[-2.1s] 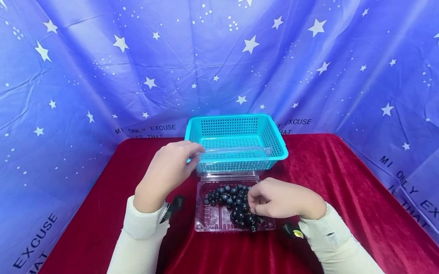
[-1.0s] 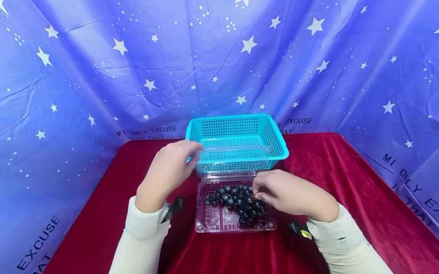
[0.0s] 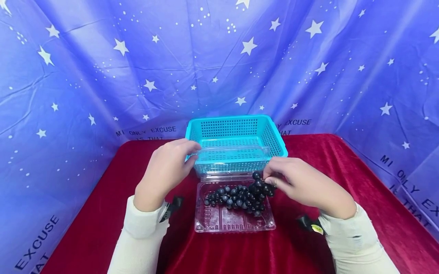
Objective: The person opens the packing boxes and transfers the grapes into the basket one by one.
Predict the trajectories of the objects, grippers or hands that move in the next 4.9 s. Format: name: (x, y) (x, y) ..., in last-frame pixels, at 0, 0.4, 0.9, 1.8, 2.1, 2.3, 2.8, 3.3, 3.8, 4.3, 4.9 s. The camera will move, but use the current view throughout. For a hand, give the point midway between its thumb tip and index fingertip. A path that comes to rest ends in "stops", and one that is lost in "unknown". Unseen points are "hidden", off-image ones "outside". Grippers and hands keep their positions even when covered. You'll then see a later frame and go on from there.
small bunch of black grapes: (260, 190) (265, 181) (271, 177) (284, 161) (284, 152) (284, 152) (284, 145) (281, 143) (279, 145) stops
right hand: (273, 182) (280, 175) (287, 171) (301, 154) (303, 147) (303, 145) (303, 139) (298, 139) (294, 142) (290, 145) (289, 145)

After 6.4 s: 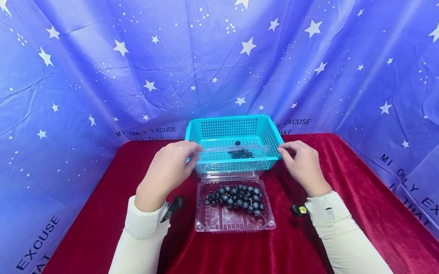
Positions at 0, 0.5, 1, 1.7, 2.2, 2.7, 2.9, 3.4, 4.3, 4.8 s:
right hand: (286, 148) (284, 151) (280, 164) (272, 182) (267, 197) (269, 206) (269, 210) (270, 214) (268, 210) (267, 206)

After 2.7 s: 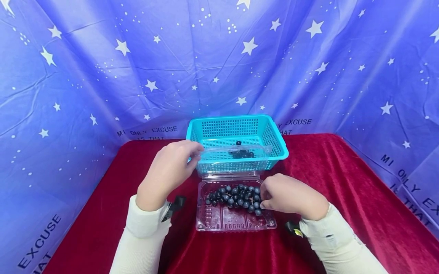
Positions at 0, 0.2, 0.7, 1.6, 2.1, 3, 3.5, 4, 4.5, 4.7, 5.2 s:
right hand: (270, 206) (270, 210) (271, 214) (269, 210) (268, 206) (261, 191) (264, 199) (263, 198) (267, 197) (268, 193) (268, 194)

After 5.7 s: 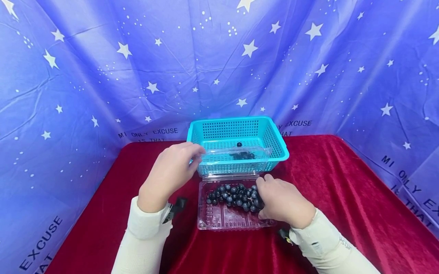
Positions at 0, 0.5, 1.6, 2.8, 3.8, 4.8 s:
large bunch of blue-black grapes: (237, 197) (237, 197) (235, 195) (242, 194) (248, 190) (259, 186)
right hand: (268, 204) (269, 199) (266, 192) (263, 180) (268, 172) (275, 168)

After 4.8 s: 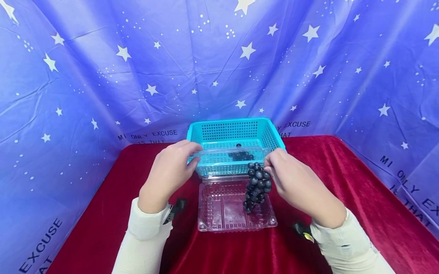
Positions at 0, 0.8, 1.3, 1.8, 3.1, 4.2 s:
large bunch of blue-black grapes: (257, 186) (263, 182) (268, 179) (273, 175) (287, 166) (291, 152)
right hand: (274, 168) (281, 165) (287, 163) (293, 160) (311, 148) (319, 137)

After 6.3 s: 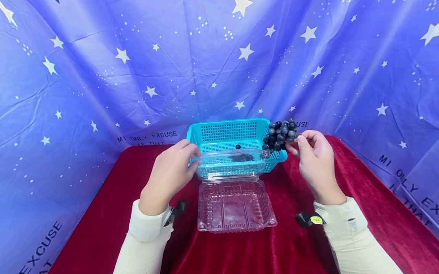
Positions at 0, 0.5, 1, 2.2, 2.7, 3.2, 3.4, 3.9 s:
large bunch of blue-black grapes: (279, 137) (275, 140) (272, 142) (270, 145) (265, 148) (264, 152) (264, 152) (261, 154)
right hand: (305, 138) (300, 140) (295, 143) (289, 147) (284, 151) (283, 153) (284, 153) (279, 158)

